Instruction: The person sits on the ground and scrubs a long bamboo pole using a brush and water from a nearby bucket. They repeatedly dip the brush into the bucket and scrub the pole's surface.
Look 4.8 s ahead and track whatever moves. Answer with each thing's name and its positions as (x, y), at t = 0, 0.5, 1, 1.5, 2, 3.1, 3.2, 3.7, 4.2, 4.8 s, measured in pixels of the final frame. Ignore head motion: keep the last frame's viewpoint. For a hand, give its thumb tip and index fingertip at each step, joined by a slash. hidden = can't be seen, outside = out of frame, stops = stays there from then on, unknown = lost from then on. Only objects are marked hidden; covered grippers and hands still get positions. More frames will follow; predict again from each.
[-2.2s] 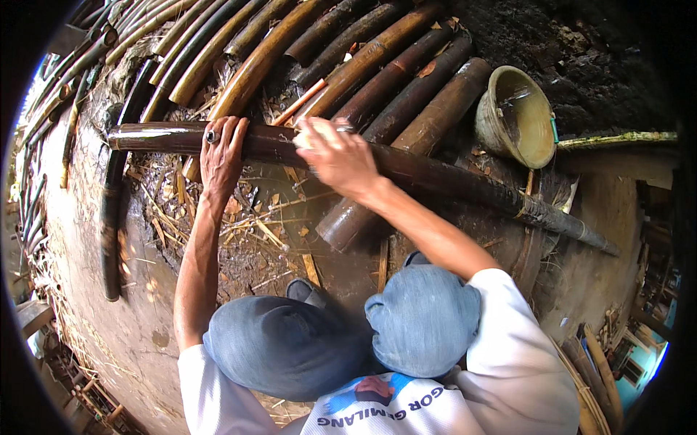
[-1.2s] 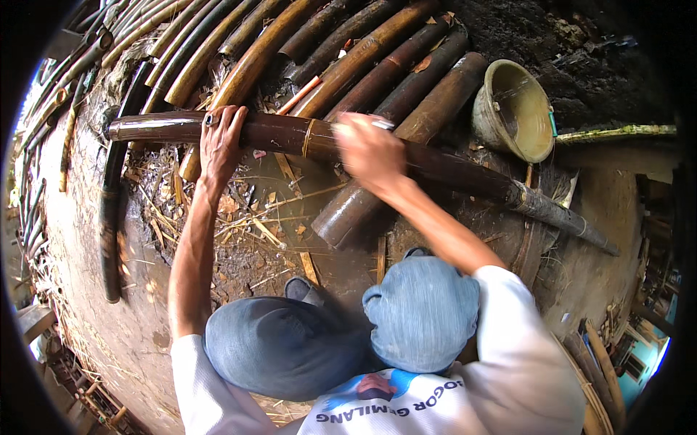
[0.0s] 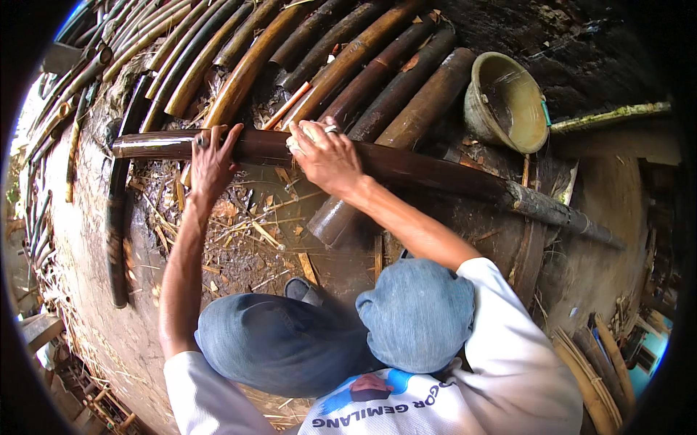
long dark brown bamboo pole: (381, 162) (387, 168) (398, 173) (400, 176) (393, 176) (337, 169) (337, 176) (413, 170) (442, 176) (393, 183)
pale scrubbing brush: (300, 138) (311, 152) (324, 149) (331, 160) (315, 155) (474, 120) (475, 109) (349, 155) (391, 159) (331, 166)
left hand: (230, 168)/(236, 123) (230, 166)/(235, 131) (229, 165)/(233, 133) (229, 167)/(235, 134) (229, 171)/(234, 138) (282, 168)/(263, 147) (294, 150)/(289, 150) (329, 121)/(323, 107) (287, 174)/(303, 133) (205, 194)/(217, 153)
right hand: (296, 150)/(296, 130) (317, 162)/(314, 138) (319, 161)/(316, 133) (322, 154)/(316, 136) (312, 160)/(307, 138) (463, 116)/(458, 118) (475, 103)/(464, 98) (359, 167)/(355, 147) (387, 168)/(397, 153) (340, 176)/(345, 164)

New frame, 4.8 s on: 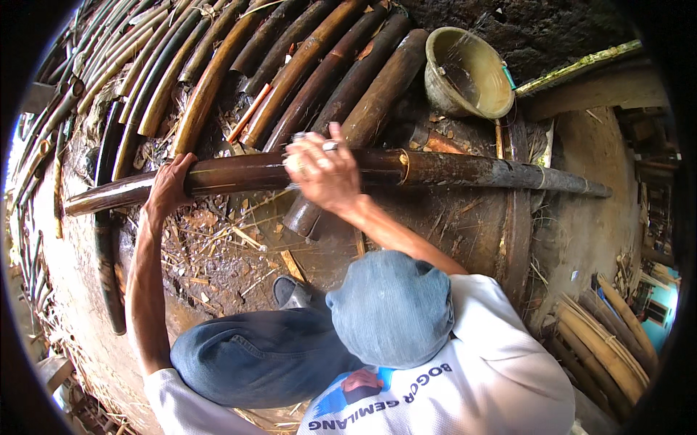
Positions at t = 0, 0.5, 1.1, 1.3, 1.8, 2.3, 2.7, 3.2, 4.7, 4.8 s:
long dark brown bamboo pole: (368, 167) (381, 165) (344, 150) (334, 164) (334, 164) (322, 155) (318, 151) (379, 135) (303, 160) (301, 159)
pale scrubbing brush: (300, 156) (312, 156) (254, 149) (401, 143) (373, 143) (343, 135) (221, 159) (313, 135) (454, 85) (450, 74)
left hand: (187, 202)/(194, 161) (189, 218)/(194, 170) (194, 195)/(185, 157) (189, 221)/(185, 174) (192, 226)/(184, 184) (193, 213)/(188, 176) (196, 208)/(190, 170) (186, 209)/(191, 167) (251, 195)/(229, 158) (252, 178)/(230, 160)
right hand: (310, 164)/(313, 152) (318, 164)/(322, 149) (255, 166)/(258, 148) (386, 140)/(389, 132) (363, 147)/(366, 136) (344, 141)/(345, 130) (236, 182)/(237, 164) (316, 142)/(319, 130) (445, 82)/(442, 79) (451, 65)/(444, 61)

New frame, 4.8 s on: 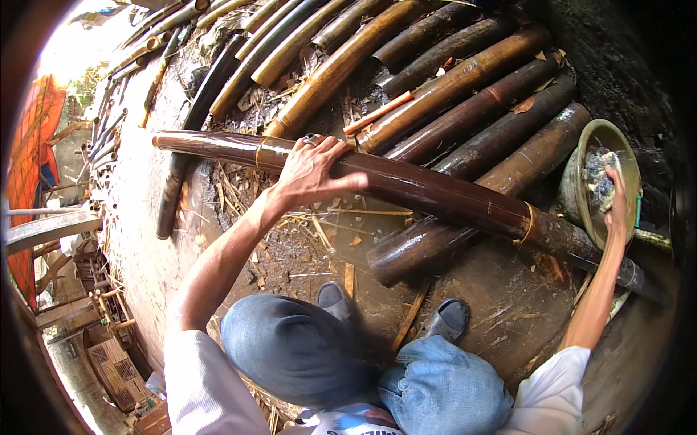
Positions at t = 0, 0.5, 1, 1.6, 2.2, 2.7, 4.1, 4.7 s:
long dark brown bamboo pole: (419, 189) (453, 191) (442, 187) (466, 204) (440, 185) (409, 175) (425, 178) (417, 180)
pale scrubbing brush: (598, 177) (386, 153) (469, 193) (396, 177) (348, 148) (429, 181) (444, 188) (457, 203)
left hand: (361, 184)/(347, 147) (375, 86)/(389, 113) (385, 194)/(409, 156) (306, 180)/(318, 135) (316, 163)/(326, 122) (324, 168)/(329, 129) (325, 167)/(333, 120) (310, 162)/(312, 124)
right hand: (604, 170)/(599, 159) (380, 172)/(391, 162) (469, 192)/(477, 182) (393, 191)/(400, 178) (355, 172)/(365, 151) (427, 192)/(435, 174) (450, 190)/(464, 179) (463, 188)/(474, 184)

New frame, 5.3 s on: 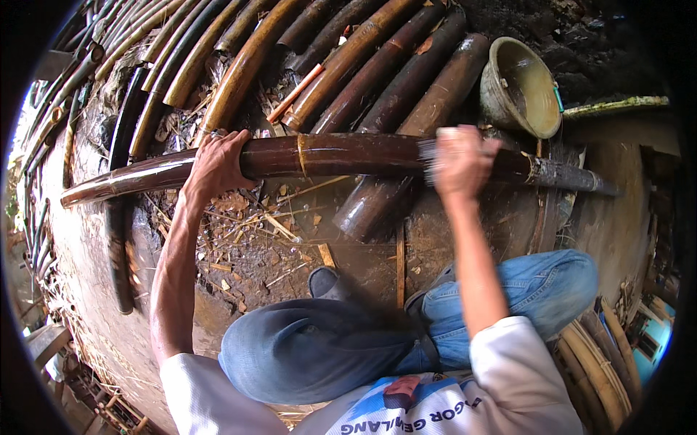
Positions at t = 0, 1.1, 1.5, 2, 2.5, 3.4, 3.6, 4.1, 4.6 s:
long dark brown bamboo pole: (351, 153) (347, 160) (330, 142) (392, 150) (331, 158) (377, 151) (342, 151) (337, 157) (333, 156)
pale scrubbing brush: (433, 161) (444, 174) (346, 137) (318, 148) (344, 150) (292, 144) (384, 158) (352, 160) (342, 158)
left hand: (251, 182)/(252, 136) (253, 180)/(248, 133) (244, 148)/(250, 121) (254, 177)/(254, 126) (239, 172)/(236, 142) (246, 158)/(243, 128) (217, 162)/(217, 137) (220, 170)/(220, 138) (221, 169)/(221, 140)
right hand: (444, 136)/(451, 137) (455, 162)/(460, 147) (365, 135)/(368, 121) (337, 140)/(339, 131) (354, 141)/(357, 131) (313, 138)/(321, 125) (395, 142)/(399, 133) (359, 150)/(365, 138) (350, 150)/(351, 136)

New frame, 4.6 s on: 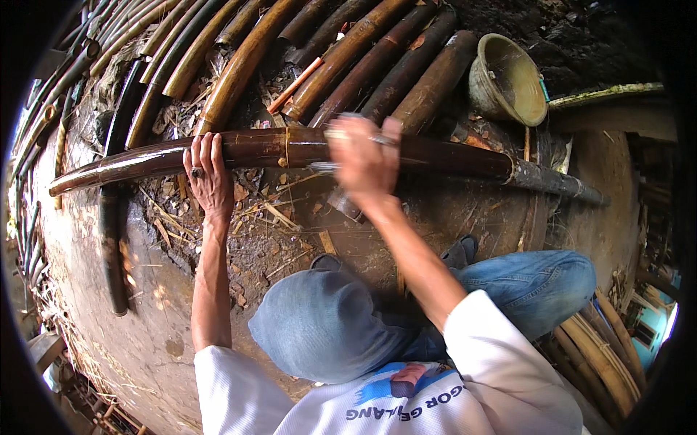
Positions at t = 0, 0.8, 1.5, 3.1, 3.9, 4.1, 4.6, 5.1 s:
long dark brown bamboo pole: (325, 147) (337, 163) (379, 158) (328, 179) (392, 148) (402, 151) (357, 153) (374, 126)
pale scrubbing brush: (335, 147) (392, 163) (303, 149) (469, 92) (522, 193) (518, 183) (393, 143) (341, 125)
left hand: (213, 164)/(214, 134) (225, 174)/(214, 155) (226, 160)/(226, 130) (238, 170)/(236, 122) (348, 177)/(370, 115) (360, 165)/(372, 125) (196, 177)/(200, 131) (226, 179)/(226, 120)
right hand: (343, 138)/(344, 125) (399, 143)/(401, 135) (321, 136)/(323, 130) (489, 80)/(486, 73) (516, 180)/(532, 184) (511, 170)/(531, 175) (400, 147)/(413, 125) (304, 122)/(308, 113)

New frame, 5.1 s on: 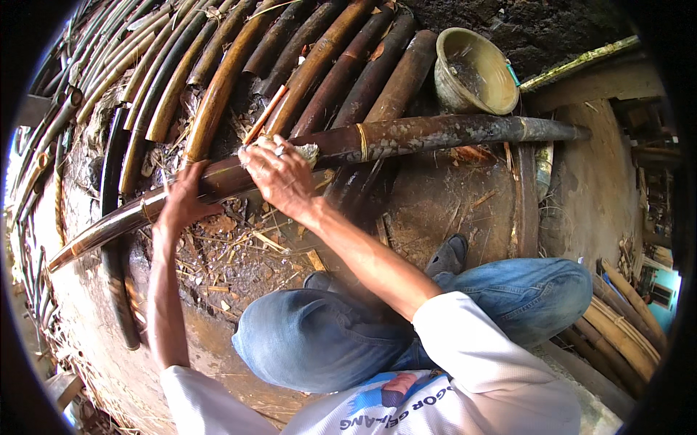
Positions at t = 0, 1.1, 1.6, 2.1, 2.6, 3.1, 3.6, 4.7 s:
long dark brown bamboo pole: (332, 147) (340, 140) (332, 146) (337, 128) (348, 133) (344, 129) (350, 127) (280, 174)
pale scrubbing brush: (294, 156) (313, 148) (300, 157) (300, 146) (314, 145) (313, 138) (322, 136) (326, 142)
left hand: (205, 223)/(195, 169) (225, 209)/(220, 165) (226, 213)/(219, 161) (238, 180)/(232, 143) (249, 187)/(244, 147) (250, 187)/(248, 144) (246, 184)/(243, 133) (234, 214)/(223, 174)
right hand: (260, 160)/(262, 151) (272, 159)/(280, 141) (255, 174)/(253, 155) (269, 155)/(271, 134) (284, 153)/(286, 135) (272, 151)/(275, 137) (285, 145)/(288, 129) (296, 152)/(297, 142)

